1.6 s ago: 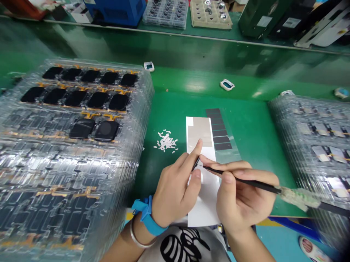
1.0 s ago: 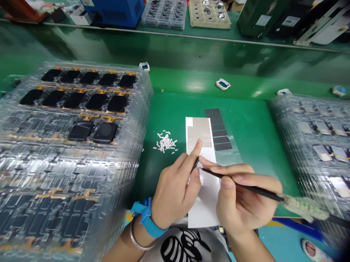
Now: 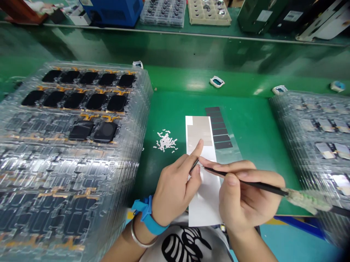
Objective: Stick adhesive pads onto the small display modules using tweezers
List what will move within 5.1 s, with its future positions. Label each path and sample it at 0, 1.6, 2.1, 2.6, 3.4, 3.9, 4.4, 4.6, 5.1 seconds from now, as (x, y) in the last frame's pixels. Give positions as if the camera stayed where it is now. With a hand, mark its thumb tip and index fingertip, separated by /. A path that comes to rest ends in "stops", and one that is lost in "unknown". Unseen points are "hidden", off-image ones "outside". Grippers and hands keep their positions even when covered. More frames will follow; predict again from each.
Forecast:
black tweezers with taped grip: (265, 187) hidden hidden (317, 208) (199, 187) (204, 145) (206, 142) (212, 147) (211, 147)
small black display module: (81, 130) (81, 130) (87, 127) (162, 242) (179, 165) (196, 178) (182, 169) (180, 168) (180, 166)
left hand: (196, 166)/(206, 142) (70, 132)/(85, 126) (90, 126)/(79, 125) (159, 243)/(179, 241) (185, 162)/(190, 161) (198, 175)/(204, 180) (185, 168)/(186, 165) (180, 163)/(179, 164) (181, 162)/(181, 164)

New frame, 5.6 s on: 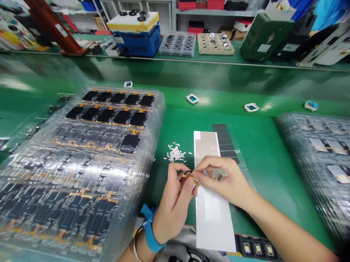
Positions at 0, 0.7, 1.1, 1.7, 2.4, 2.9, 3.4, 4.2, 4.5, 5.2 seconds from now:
black tweezers with taped grip: (218, 174) (251, 143) (238, 152) (241, 151) (259, 191) (256, 188) (257, 188) (256, 187) (267, 181) (292, 198)
small black display module: (189, 179) (206, 183) (208, 184) (207, 182) (196, 181) (197, 182) (197, 182) (197, 182) (192, 183) (239, 197)
left hand: (189, 175)/(188, 176) (205, 183)/(212, 178) (208, 186)/(215, 180) (207, 184)/(214, 179) (194, 174)/(197, 176) (194, 174)/(198, 177) (194, 174)/(197, 177) (195, 174)/(197, 179) (201, 178)/(191, 179) (235, 207)/(243, 207)
right hand: (192, 172)/(195, 178) (241, 137)/(228, 151) (218, 153)/(221, 156) (223, 151)/(227, 155) (228, 180)/(234, 184) (227, 179)/(234, 183) (226, 179)/(232, 183) (227, 180)/(233, 182) (247, 176)/(250, 178) (260, 193)/(265, 193)

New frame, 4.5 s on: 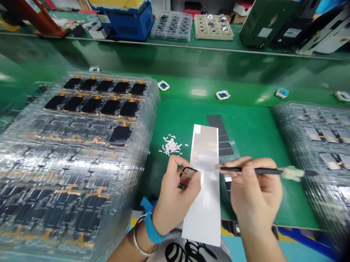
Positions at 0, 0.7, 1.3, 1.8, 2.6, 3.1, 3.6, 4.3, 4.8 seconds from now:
black tweezers with taped grip: (265, 171) (286, 186) (283, 185) (292, 183) (292, 184) (293, 184) (307, 219) (287, 206) (283, 203)
small black display module: (188, 175) (235, 187) (231, 186) (224, 187) (215, 185) (212, 184) (211, 181) (213, 174) (213, 175)
left hand: (197, 170)/(187, 171) (231, 196)/(238, 196) (228, 193)/(237, 194) (225, 188)/(233, 186) (222, 187)/(232, 182) (221, 185)/(228, 177) (212, 179)/(225, 160) (218, 181)/(222, 153) (217, 180)/(220, 153)
right hand: (245, 166)/(248, 168) (255, 182)/(260, 182) (252, 181)/(255, 184) (266, 178)/(272, 180) (264, 180)/(271, 182) (269, 180)/(276, 182) (256, 197)/(272, 204) (239, 186)/(261, 190) (238, 185)/(258, 188)

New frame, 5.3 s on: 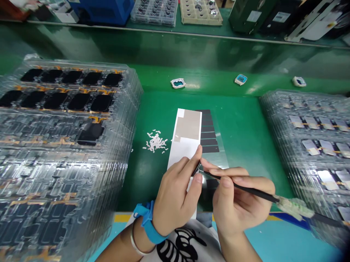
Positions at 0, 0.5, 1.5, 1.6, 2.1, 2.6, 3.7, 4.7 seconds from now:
black tweezers with taped grip: (262, 194) (260, 197) (262, 198) (260, 200) (259, 199) (257, 178) hidden (245, 108)
small black display module: (197, 170) (197, 169) (196, 171) (196, 171) (196, 171) (198, 171) outside hidden
small black display module: (90, 133) (90, 133) (90, 133) (90, 133) (90, 133) (90, 133) hidden (83, 124)
left hand: (200, 174)/(205, 146) (198, 173)/(204, 145) (195, 170)/(205, 147) (194, 171)/(205, 146) (194, 170)/(205, 146) (195, 174)/(201, 146) (187, 166)/(192, 153) (64, 118)/(81, 123)
right hand: (220, 179)/(238, 182) (220, 179)/(238, 185) (220, 181)/(238, 187) (218, 181)/(236, 187) (216, 179)/(231, 185) (226, 173)/(218, 163) outside (241, 107)/(234, 110)

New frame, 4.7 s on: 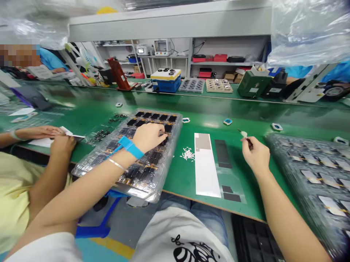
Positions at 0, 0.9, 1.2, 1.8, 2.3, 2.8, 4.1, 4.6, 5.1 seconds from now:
black tweezers with taped grip: (247, 140) (227, 150) (210, 171) (208, 172) (214, 167) (197, 148) (215, 156) (214, 160) (214, 162)
small black display module: (162, 135) (207, 171) (199, 165) (197, 167) (199, 168) (208, 178) (199, 168) stops
left hand: (164, 131)/(163, 134) (210, 171)/(213, 175) (203, 160)/(205, 163) (201, 163)/(204, 164) (203, 165)/(206, 167) (210, 173)/(213, 176) (202, 164)/(201, 165) stops
right hand: (243, 138)/(241, 141) (219, 150)/(215, 152) (207, 161)/(205, 161) (207, 163)/(203, 161) (208, 157)/(207, 159) (193, 150)/(192, 151) (202, 161)/(206, 169) (202, 161)/(204, 167) (203, 162)/(204, 166)

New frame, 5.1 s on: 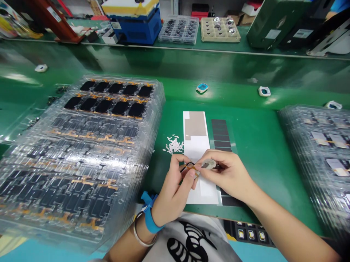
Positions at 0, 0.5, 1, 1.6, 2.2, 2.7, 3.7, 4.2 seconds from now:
black tweezers with taped grip: (213, 165) (230, 137) (213, 126) (218, 127) (243, 176) (241, 176) stops
small black display module: (189, 170) (196, 172) (202, 172) (200, 171) (188, 171) stops
left hand: (193, 167)/(191, 169) (197, 170)/(197, 171) (205, 175)/(209, 171) (202, 172)/(205, 173) (184, 163)/(189, 165) stops
right hand: (196, 167)/(197, 172) (219, 134)/(209, 149) (195, 128)/(201, 130) (199, 129)/(205, 130) (216, 169)/(222, 170) stops

